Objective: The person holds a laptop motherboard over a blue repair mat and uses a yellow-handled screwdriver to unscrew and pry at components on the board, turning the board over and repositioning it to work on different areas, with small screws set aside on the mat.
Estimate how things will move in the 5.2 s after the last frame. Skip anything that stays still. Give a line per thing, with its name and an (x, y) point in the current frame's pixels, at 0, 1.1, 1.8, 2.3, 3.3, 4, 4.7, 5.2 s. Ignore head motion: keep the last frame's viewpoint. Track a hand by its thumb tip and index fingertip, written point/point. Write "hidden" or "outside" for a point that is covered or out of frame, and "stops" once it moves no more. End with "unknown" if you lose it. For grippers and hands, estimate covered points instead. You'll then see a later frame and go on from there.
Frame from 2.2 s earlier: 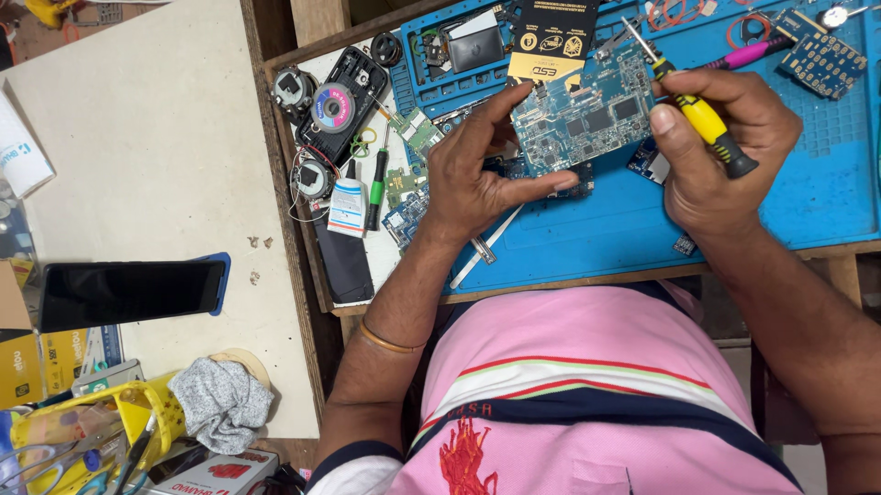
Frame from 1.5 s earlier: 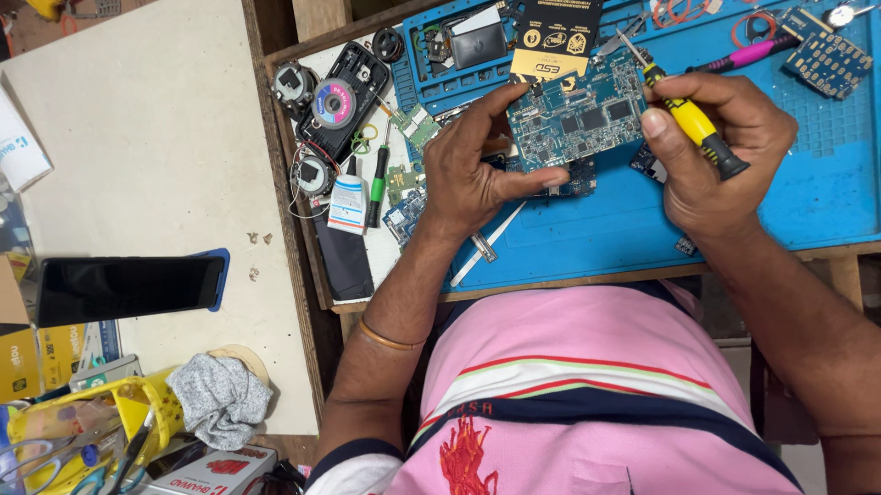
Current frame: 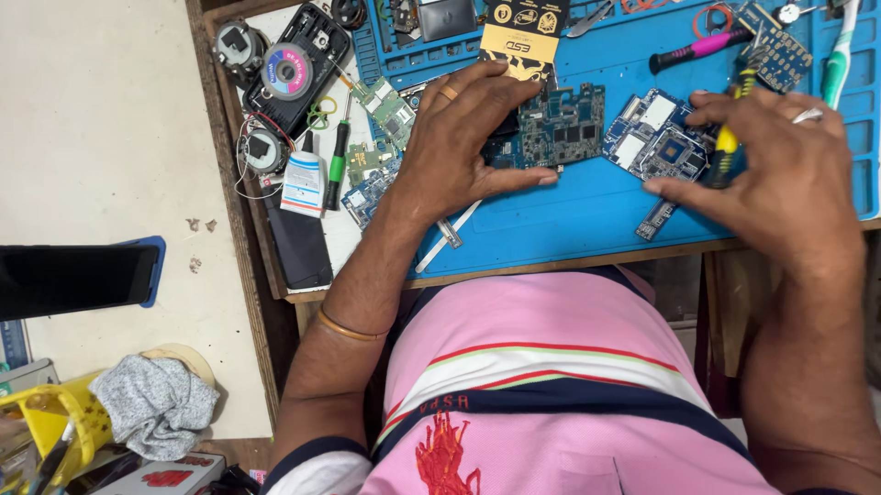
teal circuit board with black chips: (548, 128) (514, 156) stops
dark blue motherboard with silver card slots: (663, 143) (553, 82) (530, 49) (549, 63) (536, 49) (581, 81) (579, 83) (566, 70)
yellow and black screwdriver: (730, 131) (658, 98) (694, 96) (681, 133) (740, 88) (626, 150) (627, 175) (649, 106)
left hand: (553, 190)/(537, 89) (498, 80)/(521, 55) (482, 75)/(466, 1) (508, 93)/(485, 7) (494, 84)/(466, 1) (548, 145)/(525, 29) (539, 148)/(515, 28) (506, 104)/(497, 33)
right hand: (660, 190)/(709, 125) (570, 157)/(632, 67) (627, 112)/(673, 66) (656, 133)/(651, 84) (717, 87)/(732, 34) (588, 143)/(599, 117) (596, 160)/(597, 146) (613, 102)/(624, 88)

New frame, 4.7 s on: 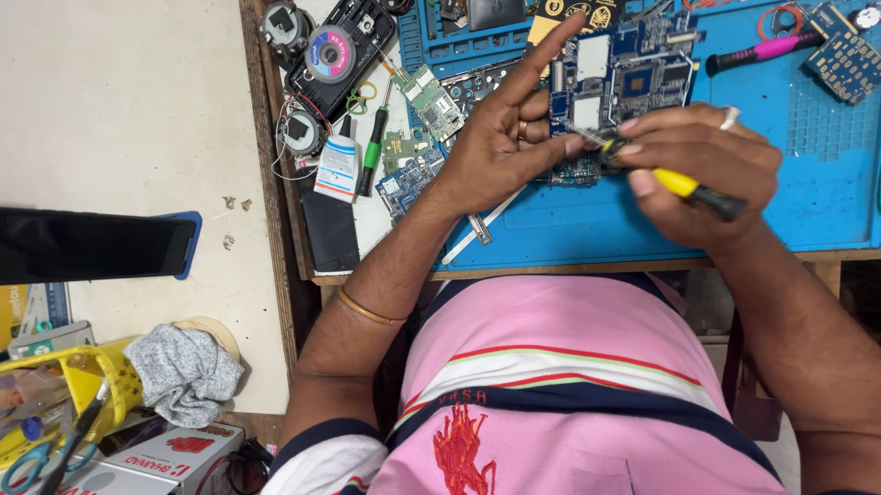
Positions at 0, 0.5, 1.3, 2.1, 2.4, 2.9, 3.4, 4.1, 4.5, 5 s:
dark blue motherboard with silver card slots: (624, 83) (610, 68) (602, 77) (562, 47) (561, 45) (574, 51) (586, 52) (590, 51) (580, 45) (564, 61)
yellow and black screwdriver: (666, 179) (695, 109) (683, 119) (690, 115) (686, 114) (673, 123) (705, 112) (714, 106) (693, 106) (662, 126)
left hand: (576, 147)/(562, 23) (545, 100)/(542, 27) (537, 89)/(549, 37) (496, 70)/(495, 15) (496, 69)/(495, 15) (508, 72)/(512, 21) (519, 80)/(527, 40) (524, 81)/(530, 54) (517, 61)/(525, 37) (500, 44)/(512, 64)
right hand: (635, 162)/(637, 148) (657, 103)/(670, 89) (643, 119)/(657, 102) (659, 106)/(652, 102) (657, 107)/(650, 104) (642, 118)/(640, 122) (670, 98)/(665, 102) (675, 96)/(669, 109) (657, 100)/(649, 103) (626, 128)/(626, 125)

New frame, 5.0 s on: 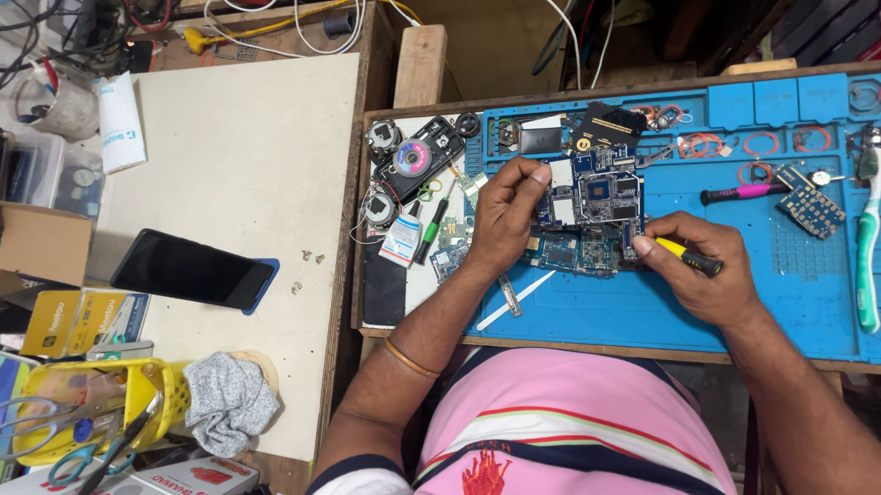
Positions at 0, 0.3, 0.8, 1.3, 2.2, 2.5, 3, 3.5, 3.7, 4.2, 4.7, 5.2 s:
left hand: (542, 173)/(550, 187) (540, 171)/(551, 187) (555, 183)/(561, 155) (550, 186)/(561, 152) (546, 185)/(557, 155) (547, 186)/(558, 155) (545, 186)/(556, 156) (549, 181)/(556, 142) stops

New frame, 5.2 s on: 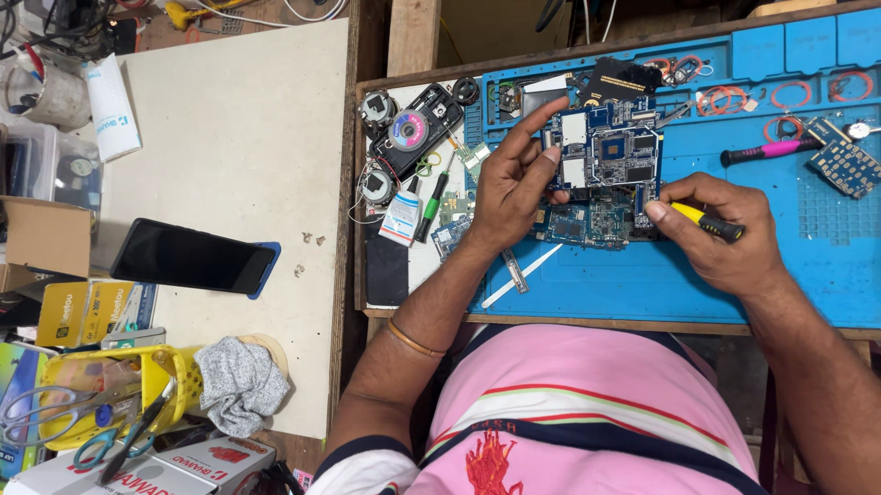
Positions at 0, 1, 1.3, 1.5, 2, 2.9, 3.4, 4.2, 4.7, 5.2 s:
dark blue motherboard with silver card slots: (606, 148) (599, 152) (600, 154) (600, 154) (636, 188) (633, 186) (639, 199) (623, 161) stops
yellow and black screwdriver: (687, 213) (683, 215) (684, 216) (684, 217) (728, 189) (748, 186) (723, 192) (697, 203) (705, 197) (708, 199)
left hand: (554, 151)/(558, 98) (548, 156)/(551, 106) (550, 158)/(553, 108) (549, 157)/(552, 106) (588, 191)/(597, 130) (585, 189)/(592, 130) (597, 208)/(609, 152) (588, 188)/(571, 108) (607, 223)/(582, 122) (606, 222)/(576, 128)
right hand: (655, 210)/(657, 205) (649, 213)/(655, 213) (648, 215)/(653, 215) (650, 213)/(655, 215) (684, 188)/(702, 151) (711, 179)/(718, 172) (691, 183)/(692, 199) (664, 201)/(660, 201) (674, 192)/(668, 201) (678, 192)/(665, 203)

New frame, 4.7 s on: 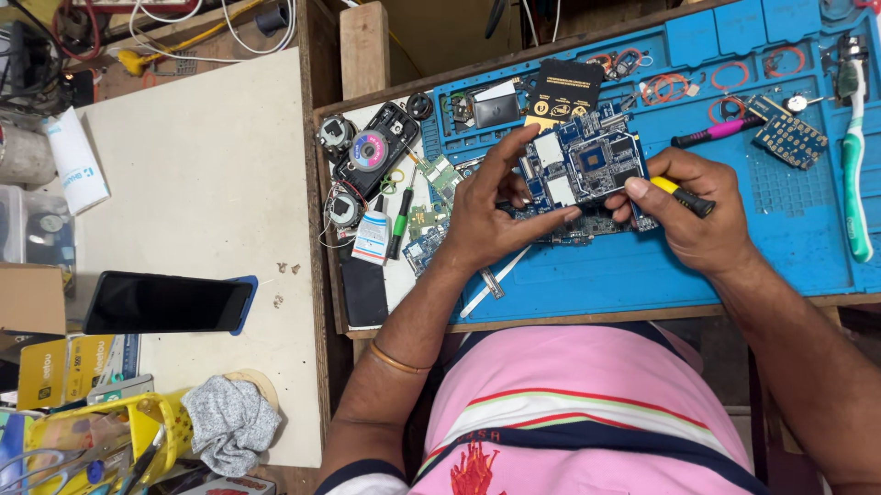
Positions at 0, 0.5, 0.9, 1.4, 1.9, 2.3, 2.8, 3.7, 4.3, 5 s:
dark blue motherboard with silver card slots: (584, 161) (578, 159) (577, 160) (576, 158) (577, 157) (578, 157) (576, 159) (577, 161) (560, 146) (565, 144)
left hand: (571, 221)/(532, 126) (570, 221)/(526, 133) (570, 221)/(524, 135) (569, 222)/(525, 131) (571, 221)/(526, 129) (571, 221)/(527, 129) (571, 221)/(526, 132) (567, 219)/(527, 133) (564, 205)/(506, 129) (567, 206)/(512, 126)
right hand: (633, 183)/(629, 192) (636, 183)/(627, 195) (636, 182)/(626, 194) (637, 182)/(627, 198) (637, 181)/(630, 198) (635, 183)/(628, 198) (639, 180)/(629, 196) (634, 192)/(625, 197) (632, 181)/(624, 174) (642, 177)/(634, 186)

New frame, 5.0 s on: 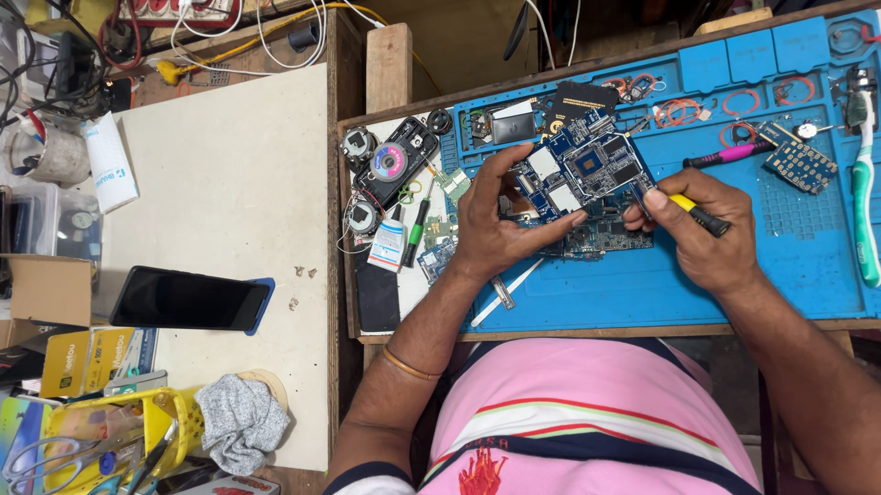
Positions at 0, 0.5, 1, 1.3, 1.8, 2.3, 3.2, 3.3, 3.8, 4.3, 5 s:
dark blue motherboard with silver card slots: (580, 164) (585, 171) (590, 173) (593, 172) (594, 169) (591, 178) (584, 170) (584, 170) (587, 176) (583, 178) (578, 183)
yellow and black screwdriver: (681, 203) (683, 201) (680, 201) (681, 203) (681, 203) (685, 205) (676, 187) (674, 187) (661, 178) (656, 187) (654, 195)
left hand: (579, 224)/(529, 145) (581, 228)/(538, 148) (582, 230)/(543, 143) (584, 229)/(539, 138) (582, 227)/(539, 136) (583, 239)/(538, 151) (575, 224)/(530, 144) (575, 224)/(532, 144) (571, 232)/(540, 142) (564, 234)/(540, 141) (555, 232)/(532, 142)
right hand: (654, 197)/(645, 206) (648, 200)/(649, 202) (645, 200)/(648, 204) (643, 202)/(648, 208) (646, 200)/(649, 206) (654, 198)/(644, 208) (636, 242)/(658, 161) (632, 248)/(655, 160) (621, 276)/(649, 151) (621, 285)/(644, 159) (613, 297)/(639, 168)

